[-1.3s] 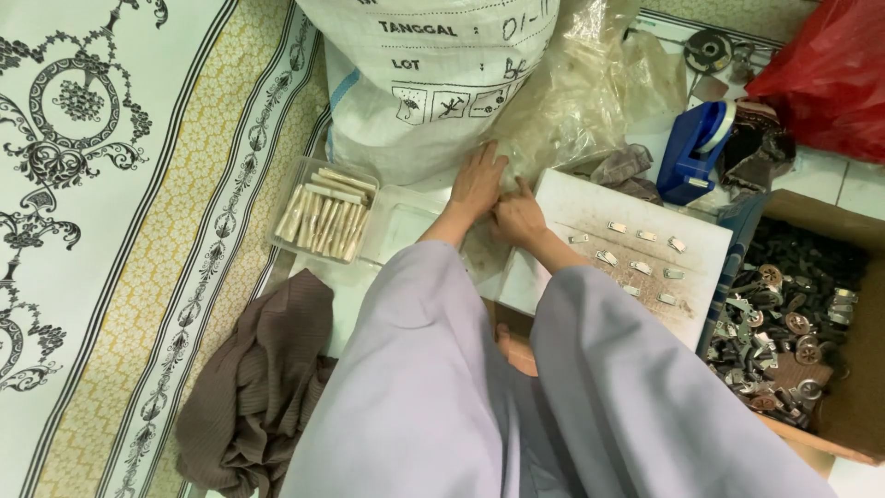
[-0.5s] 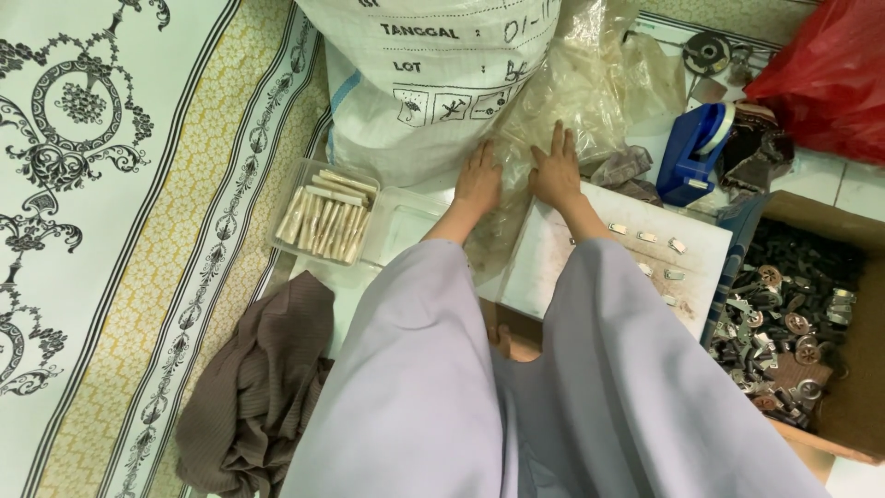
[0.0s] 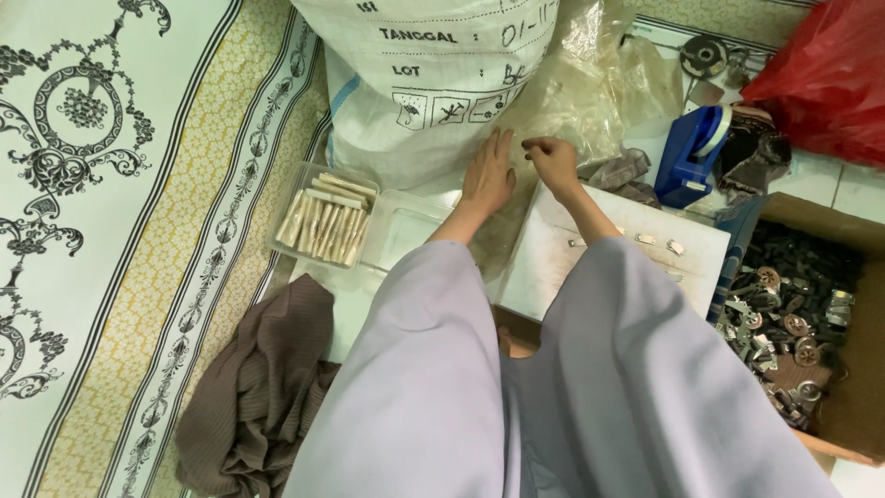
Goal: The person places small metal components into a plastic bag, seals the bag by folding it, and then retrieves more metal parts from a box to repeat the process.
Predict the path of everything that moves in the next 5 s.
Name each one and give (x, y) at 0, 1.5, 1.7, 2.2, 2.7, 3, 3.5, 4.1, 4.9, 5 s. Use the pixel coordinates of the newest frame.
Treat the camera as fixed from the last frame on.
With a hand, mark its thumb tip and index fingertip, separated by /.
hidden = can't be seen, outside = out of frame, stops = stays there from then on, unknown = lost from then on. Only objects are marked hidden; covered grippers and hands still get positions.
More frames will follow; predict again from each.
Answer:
small clear plastic bag: (509, 201) (621, 240) (628, 242) (750, 223) outside (750, 229) (656, 224) (533, 185) (599, 253) (601, 254)
small silver metal clip: (595, 271) (595, 271) (595, 271) (595, 271) (595, 271) (595, 271) (595, 271) (593, 275) (651, 234) (641, 243)
small silver metal clip: hidden (602, 310) (602, 310) (602, 310) (602, 310) (602, 310) (602, 310) (626, 291) (660, 263) (652, 268)
left hand: (509, 170)/(509, 131) (522, 219)/(523, 222) (499, 203)/(506, 183) (423, 140)/(445, 137) (428, 150)/(447, 142) (609, 242)/(606, 181) (650, 253)/(616, 212) (527, 171)/(537, 164) (594, 235)/(588, 231) (598, 235)/(592, 233)
right hand: (531, 147)/(522, 140) (718, 264)/(719, 256) (711, 257)/(712, 247) (865, 231)/(854, 228) outside (785, 237)/(782, 230) (639, 270)/(651, 258) (592, 302)/(584, 285) (655, 247)/(662, 235) (648, 247)/(657, 237)

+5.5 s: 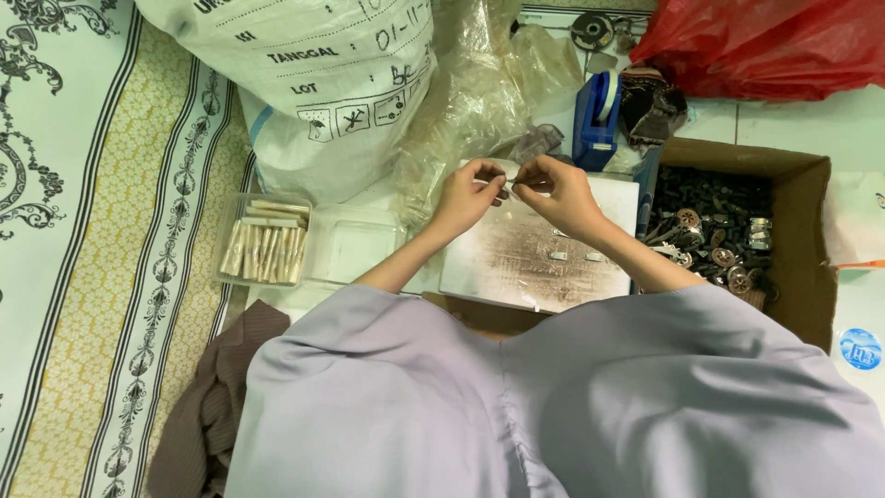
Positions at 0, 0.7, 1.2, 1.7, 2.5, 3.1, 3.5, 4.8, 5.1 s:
small clear plastic bag: (501, 180) (443, 163) (495, 181) (514, 176) (495, 178) (502, 187) (523, 190) (522, 200) (521, 198)
small silver metal clip: hidden (499, 211) (520, 215) (521, 197) hidden hidden hidden hidden hidden
small silver metal clip: (560, 232) (560, 232) (560, 232) (560, 232) (560, 232) (560, 232) hidden (556, 231) (567, 181)
left hand: (503, 178)/(503, 170) (436, 136)/(435, 131) (483, 161)/(480, 153) (514, 175)/(513, 165) (482, 173)/(479, 163) (495, 178)/(494, 169) (515, 185)/(514, 176) (507, 189)/(505, 179) (508, 189)/(506, 179)
right hand: (516, 190)/(518, 180) (506, 218)/(495, 202) (526, 225)/(521, 213) (534, 187)/(532, 168) (536, 219)/(529, 208) (519, 198)/(520, 183) (531, 205)/(530, 199) (563, 248)/(555, 231) (557, 189)/(559, 180)

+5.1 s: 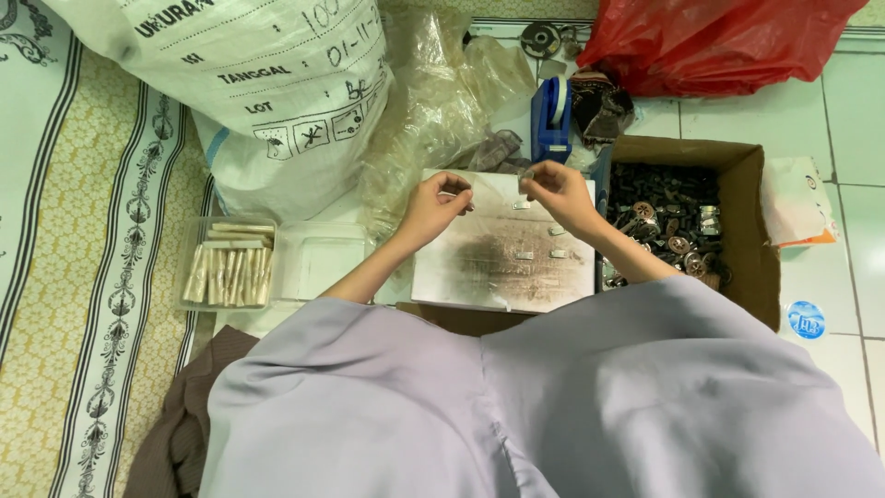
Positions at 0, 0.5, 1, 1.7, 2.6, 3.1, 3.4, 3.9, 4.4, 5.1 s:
small clear plastic bag: (484, 201) (460, 188) (470, 189) (500, 212) (404, 168) (483, 220) (487, 222) (489, 211) (405, 173) (483, 213)
small silver metal clip: (524, 255) (524, 255) (524, 251) (501, 214) hidden hidden hidden hidden hidden hidden
small silver metal clip: (523, 205) (523, 205) (523, 205) hidden (518, 206) (522, 195) (492, 207) hidden hidden hidden
left hand: (470, 193)/(468, 184) (452, 169)/(448, 160) (465, 176)/(463, 165) (500, 203)/(499, 194) (402, 140)/(400, 135) (484, 197)/(483, 191) (486, 203)/(485, 197) (482, 196)/(481, 189) (400, 151)/(397, 145) (479, 195)/(477, 189)
right hand: (517, 189)/(518, 181) (506, 193)/(507, 182) (529, 263)/(525, 251) (514, 217)/(513, 209) (525, 216)/(517, 205) (517, 200)/(520, 190) (495, 215)/(496, 200) (508, 198)/(507, 191) (559, 234)/(538, 204) (555, 232)/(552, 220)

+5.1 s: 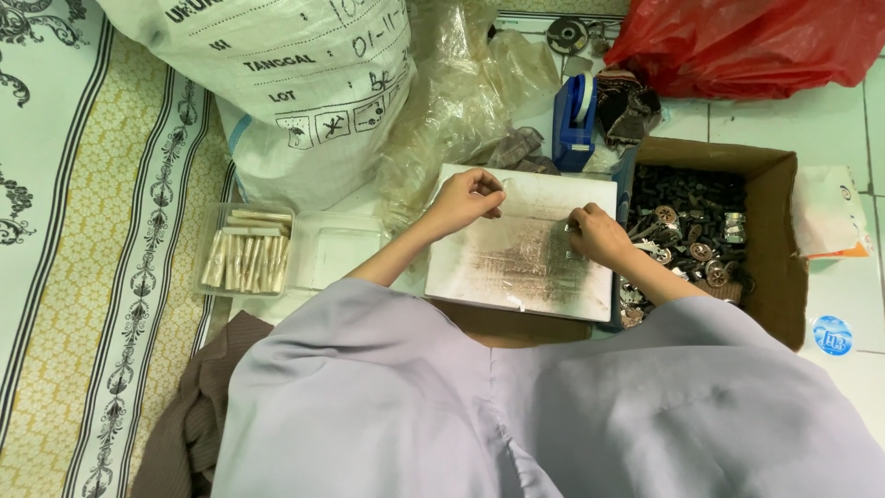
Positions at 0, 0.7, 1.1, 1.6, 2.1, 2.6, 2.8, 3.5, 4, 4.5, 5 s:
small clear plastic bag: (506, 214) (508, 209) (498, 208) (489, 187) (430, 143) (523, 218) (524, 221) (515, 202) (536, 154) (573, 140) (574, 151)
small silver metal clip: (573, 221) (538, 181) (503, 198) hidden hidden hidden hidden hidden hidden hidden hidden
small silver metal clip: (573, 230) (536, 194) (503, 199) hidden hidden hidden hidden hidden hidden hidden hidden
small silver metal clip: (575, 256) (575, 256) (575, 256) (575, 256) (575, 256) (576, 248) (577, 244) (548, 174) hidden hidden hidden
left hand: (503, 196)/(502, 190) (499, 195)/(497, 189) (496, 192)/(494, 185) (487, 177)/(486, 170) (393, 112)/(384, 112) (524, 194)/(522, 187) (525, 201)/(523, 194) (509, 183)/(506, 177) (503, 147)/(500, 144) (509, 218)/(506, 208) (508, 215)/(501, 204)
right hand: (577, 236)/(573, 223) (541, 183)/(543, 173) (514, 202)/(515, 194) (511, 194)/(508, 184) (555, 236)/(556, 220) (586, 261)/(578, 246) (581, 256)/(576, 244) (540, 191)/(548, 169) (511, 184)/(503, 177) (596, 148)/(555, 143) (616, 144)/(579, 140)

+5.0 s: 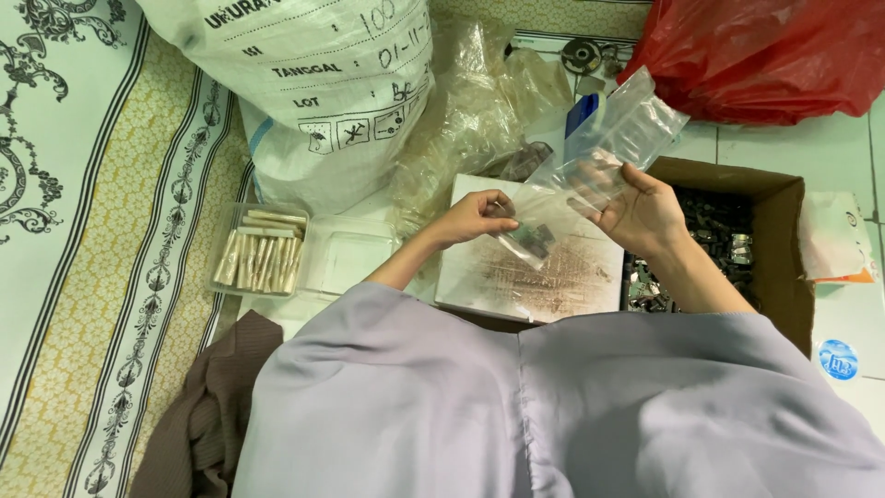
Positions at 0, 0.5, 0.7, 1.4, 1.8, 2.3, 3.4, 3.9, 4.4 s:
small clear plastic bag: (588, 166) (549, 200) (541, 214) (528, 217) (533, 216) (529, 213) (526, 220) (520, 220) (515, 213)
left hand: (520, 226)/(513, 215) (522, 207)/(529, 196) (519, 212)/(523, 199) (496, 191)/(501, 185) (502, 197)/(500, 196) (514, 207)/(515, 199) (503, 214)/(509, 201) (494, 208)/(502, 209) (495, 206)/(502, 189)
right hand: (629, 161)/(593, 156) (569, 202)/(538, 204) (563, 208)/(545, 201) (575, 199)/(561, 193) (575, 199)/(565, 197) (558, 210)/(563, 188) (556, 212)/(561, 195) (554, 218)/(543, 213) (543, 215)/(541, 205)

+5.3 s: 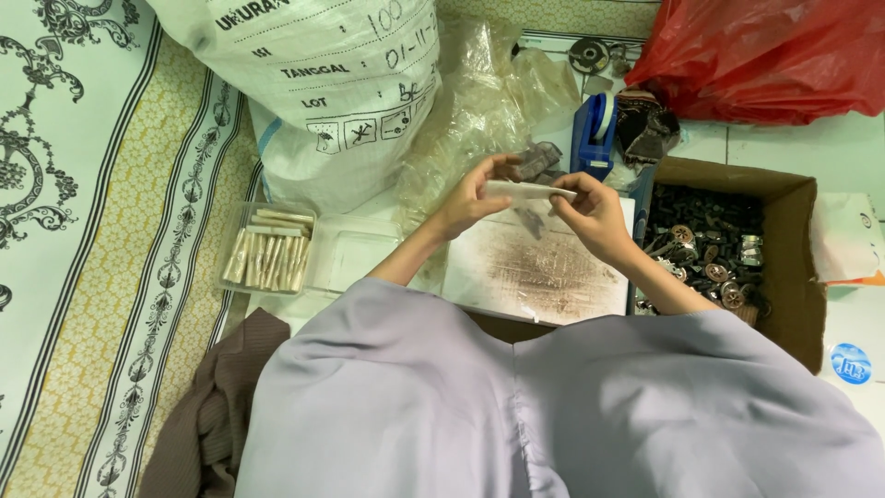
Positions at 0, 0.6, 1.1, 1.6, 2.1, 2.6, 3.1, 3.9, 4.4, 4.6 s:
small clear plastic bag: (528, 202) (519, 205) (526, 194) (527, 194) (530, 199) (520, 214) (521, 204) (514, 221) (525, 197) (534, 184)
left hand: (511, 205)/(519, 165) (519, 209)/(514, 195) (500, 181)/(521, 171) (500, 172)/(516, 179) (514, 194)/(515, 189) (515, 220)/(513, 206) (524, 202)/(524, 202) (513, 197)/(522, 206) (509, 172)/(519, 189) (537, 181)/(532, 183)
right hand: (552, 201)/(551, 188) (558, 198)/(546, 192) (568, 187)/(551, 186) (574, 186)/(552, 191) (560, 201)/(548, 180) (529, 225)/(523, 218) (541, 204)/(538, 187) (552, 210)/(532, 209) (550, 198)/(545, 184) (557, 191)/(559, 187)

